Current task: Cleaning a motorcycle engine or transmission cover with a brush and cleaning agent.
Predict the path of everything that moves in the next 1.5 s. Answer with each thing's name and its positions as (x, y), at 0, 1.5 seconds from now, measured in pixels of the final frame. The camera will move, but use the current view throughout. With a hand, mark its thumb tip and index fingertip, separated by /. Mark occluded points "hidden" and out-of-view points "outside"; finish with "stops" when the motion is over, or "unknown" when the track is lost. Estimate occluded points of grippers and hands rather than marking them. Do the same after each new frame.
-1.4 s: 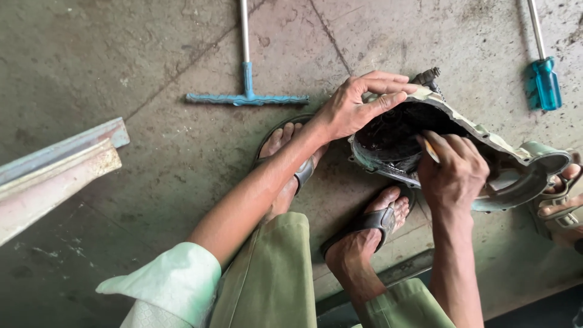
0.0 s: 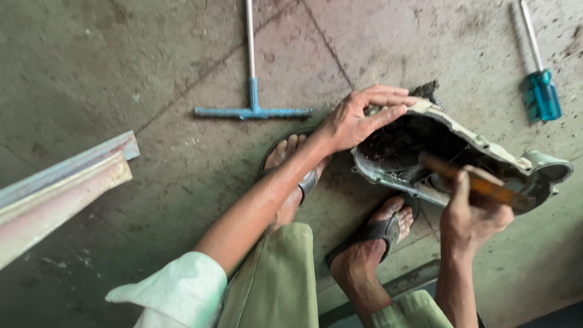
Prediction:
orange-handled cleaning brush: (474, 181) (418, 167)
right hand: (469, 175)/(482, 173) (407, 162)/(412, 158)

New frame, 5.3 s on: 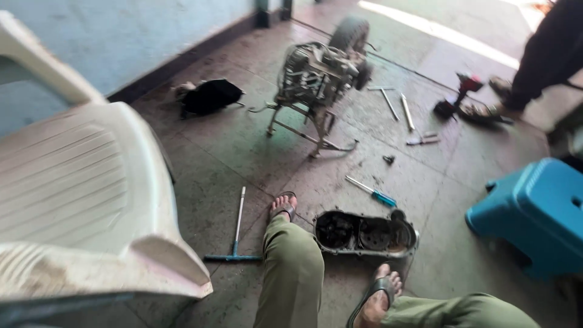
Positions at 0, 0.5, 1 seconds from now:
greasy metal transmission cover: (364, 233) (364, 233) (444, 276)

